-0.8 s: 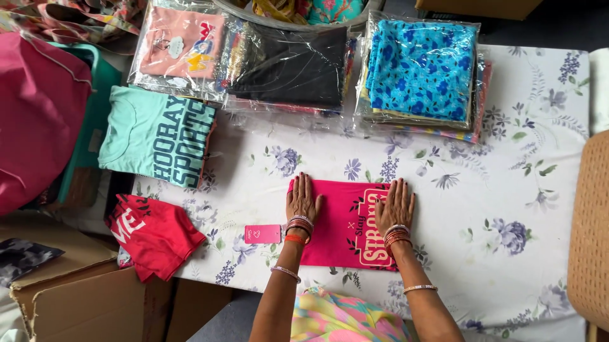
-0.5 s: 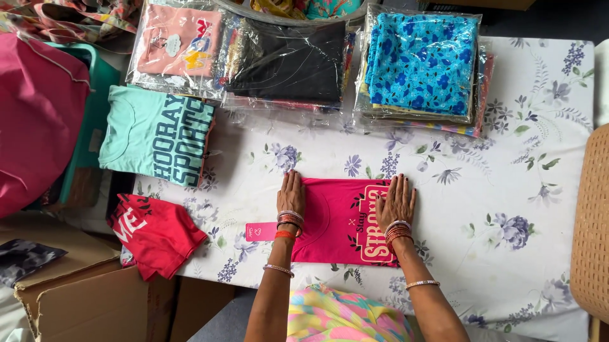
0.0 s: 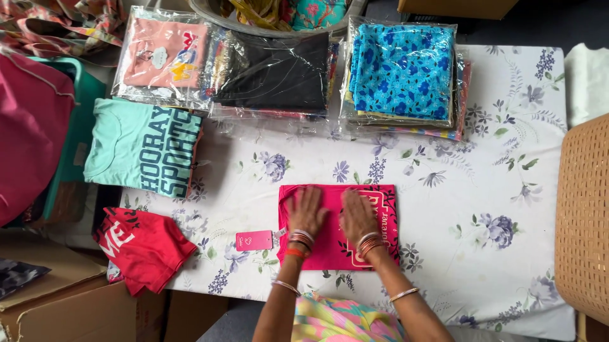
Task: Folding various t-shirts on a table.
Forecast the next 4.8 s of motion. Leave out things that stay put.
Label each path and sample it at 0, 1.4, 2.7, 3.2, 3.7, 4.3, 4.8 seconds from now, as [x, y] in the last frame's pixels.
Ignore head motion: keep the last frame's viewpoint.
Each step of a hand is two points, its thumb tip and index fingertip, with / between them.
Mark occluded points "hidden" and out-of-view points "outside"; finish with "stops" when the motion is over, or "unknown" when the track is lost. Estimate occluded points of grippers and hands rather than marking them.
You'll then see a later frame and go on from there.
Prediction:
pink 'Stay Strong Forever' t-shirt: [338, 227] [338, 227] [334, 236] [250, 232] [183, 200] [151, 145] [137, 146]
left hand: [327, 204]/[316, 183] [300, 248]/[281, 232] [328, 240]/[346, 235] [167, 226]/[195, 209] [146, 204]/[158, 196] [106, 146]/[97, 132] [95, 152]/[73, 145]
right hand: [346, 211]/[348, 189] [386, 240]/[409, 222] [359, 234]/[352, 225] [295, 227]/[290, 221] [206, 203]/[209, 195] [188, 155]/[194, 147] [178, 166]/[194, 155]

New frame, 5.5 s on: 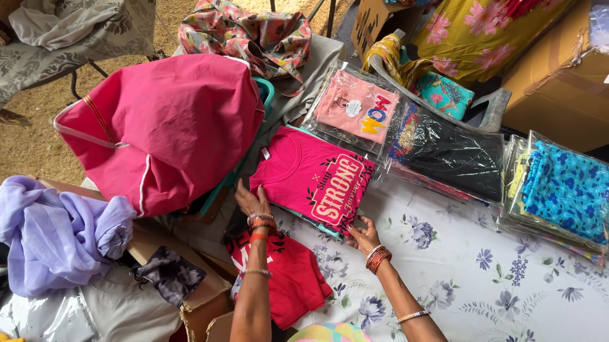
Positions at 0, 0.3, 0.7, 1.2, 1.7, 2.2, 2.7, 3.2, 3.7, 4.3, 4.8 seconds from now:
pink 'Stay Strong Forever' t-shirt: [312, 180] [312, 180] [312, 180] [312, 180] [312, 180] [312, 180] [317, 179] [312, 168] [309, 171] [322, 176] [357, 210]
red t-shirt with white lettering: [285, 276] [285, 276] [292, 283] [388, 311] [500, 292] stops
stack of folded shirts with mint 'Hooray Sports' t-shirt: [316, 224] [316, 224] [316, 224] [316, 224] [316, 224] [316, 224] [323, 225] [316, 213] [313, 218] [313, 219] [344, 250]
left hand: [261, 186]/[239, 180] [290, 232]/[268, 218] [286, 248]/[278, 240] [351, 282]/[354, 283] [255, 210]/[256, 210] [243, 180]/[251, 185] [254, 174]/[253, 195] [276, 221]/[292, 221] [281, 207]/[297, 209] [335, 209]/[352, 211] [365, 224]/[379, 219]
right hand: [349, 227]/[359, 218] [352, 238]/[359, 229] [352, 246]/[353, 239] [382, 306]/[372, 280] [418, 251]/[418, 237] [368, 195]/[362, 192] [346, 190]/[348, 192] [343, 183]/[342, 185] [334, 186]/[336, 189] [347, 194]/[343, 197] [391, 233]/[387, 232]

